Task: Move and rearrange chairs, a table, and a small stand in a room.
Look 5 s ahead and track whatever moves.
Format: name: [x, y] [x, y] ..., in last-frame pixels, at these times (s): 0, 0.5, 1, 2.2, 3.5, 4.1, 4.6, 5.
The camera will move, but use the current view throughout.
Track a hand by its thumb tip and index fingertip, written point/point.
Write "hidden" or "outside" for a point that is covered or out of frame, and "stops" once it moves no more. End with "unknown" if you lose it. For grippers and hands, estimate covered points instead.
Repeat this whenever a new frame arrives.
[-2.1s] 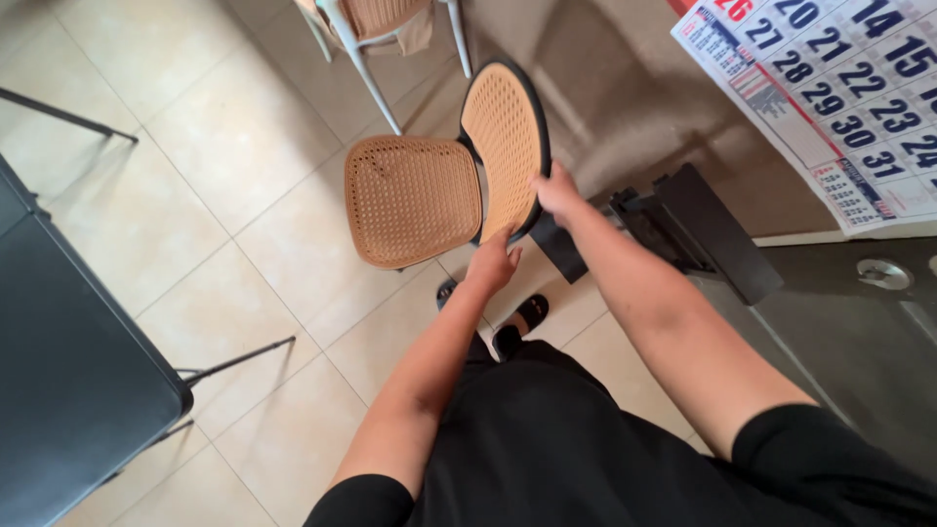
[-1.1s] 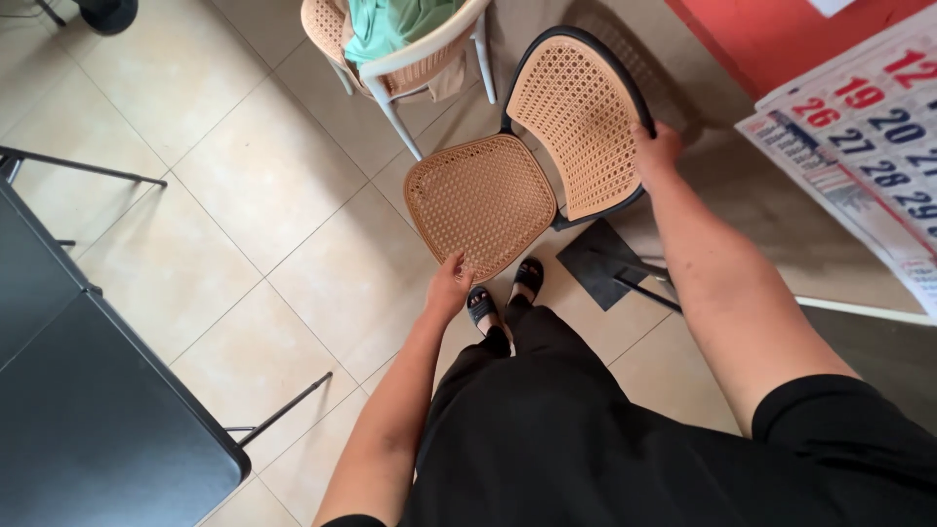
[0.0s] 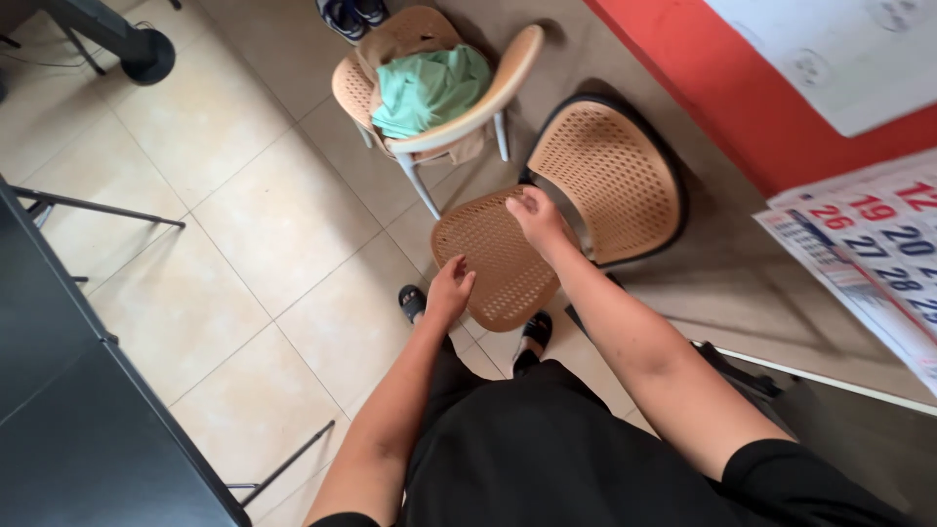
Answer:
black-framed tan woven chair: [553, 220] [553, 220] [553, 220] [553, 220] [553, 220] [560, 185] stops
white-framed tan woven chair with clothes: [436, 95] [439, 84] [441, 74] [443, 44] [449, 32] [449, 32] [467, 23] [459, 35]
left hand: [473, 274]/[462, 255] [413, 173]/[405, 153] [432, 141]/[418, 107] [475, 117]/[469, 101] [424, 170]/[427, 160] [579, 58]/[601, 34] [569, 49]/[574, 24] [559, 40]/[521, 5]
right hand: [509, 201]/[523, 189] [469, 101]/[494, 106] [469, 98]/[487, 100] [532, 22]/[533, 29] [544, 130]/[562, 119] [666, 187]/[679, 179] [685, 160]/[691, 162] [672, 162]/[690, 169]

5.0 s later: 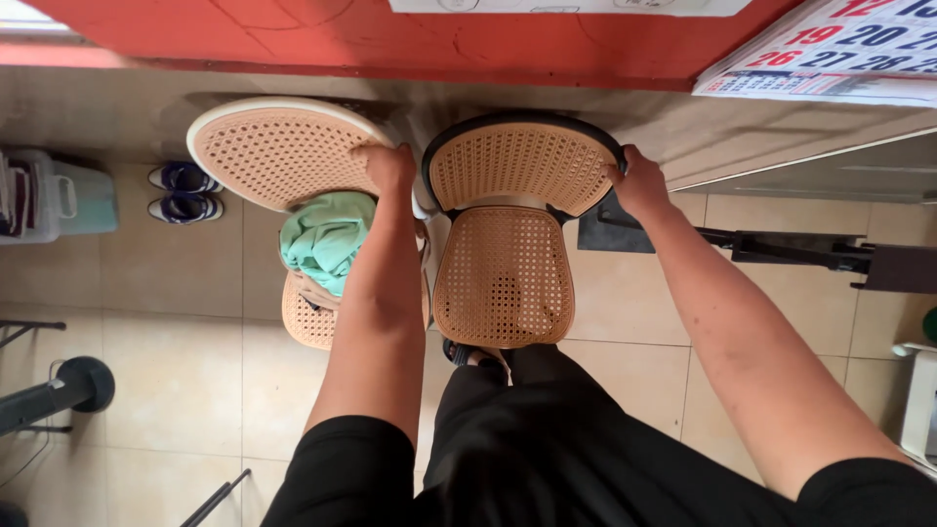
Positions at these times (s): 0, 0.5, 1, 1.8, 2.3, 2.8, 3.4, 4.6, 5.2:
black-framed tan woven chair: [509, 222] [439, 163] [439, 163] [439, 163] [439, 163] [439, 163] [439, 163] hidden hidden
white-framed tan woven chair with clothes: [315, 205] [323, 181] [323, 181] [323, 181] [323, 181] [323, 181] hidden hidden hidden
small black metal stand: [769, 246] [769, 246] [769, 246] [699, 148] [699, 129] [713, 133] [742, 181] hidden hidden
left hand: [405, 146]/[346, 149] [403, 177]/[368, 170] [464, 340]/[459, 328] [695, 156]/[687, 119] [689, 123]/[674, 122] [702, 129]/[696, 118] [695, 261]/[684, 241] outside outside
right hand: [601, 166]/[620, 157] [612, 197]/[631, 170] [612, 376]/[617, 363] [774, 154]/[807, 129] [773, 119]/[774, 108] [772, 130]/[783, 111] [743, 438]/[764, 433] outside outside

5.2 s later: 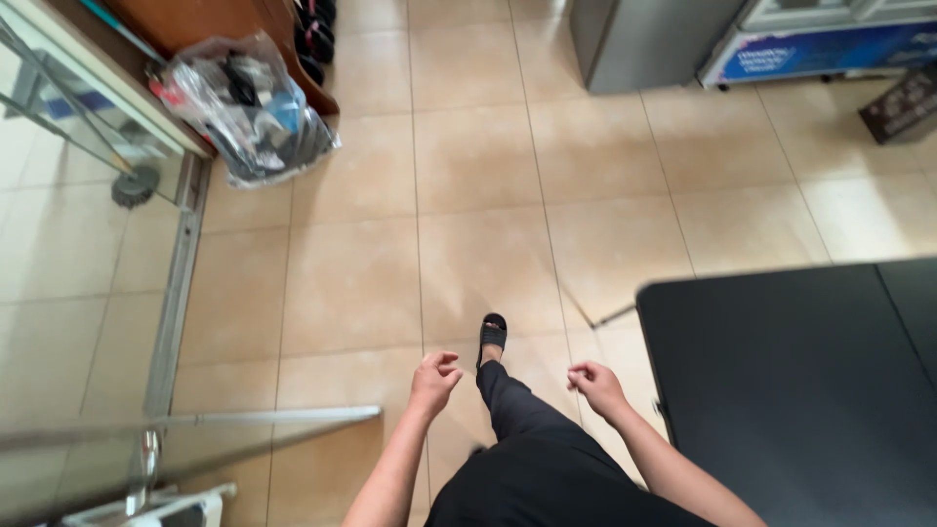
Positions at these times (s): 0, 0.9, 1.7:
left hand: [460, 365]/[456, 359] [441, 211]/[444, 219] [507, 45]/[506, 59]
right hand: [570, 375]/[568, 373] [546, 187]/[545, 189] [589, 73]/[585, 80]

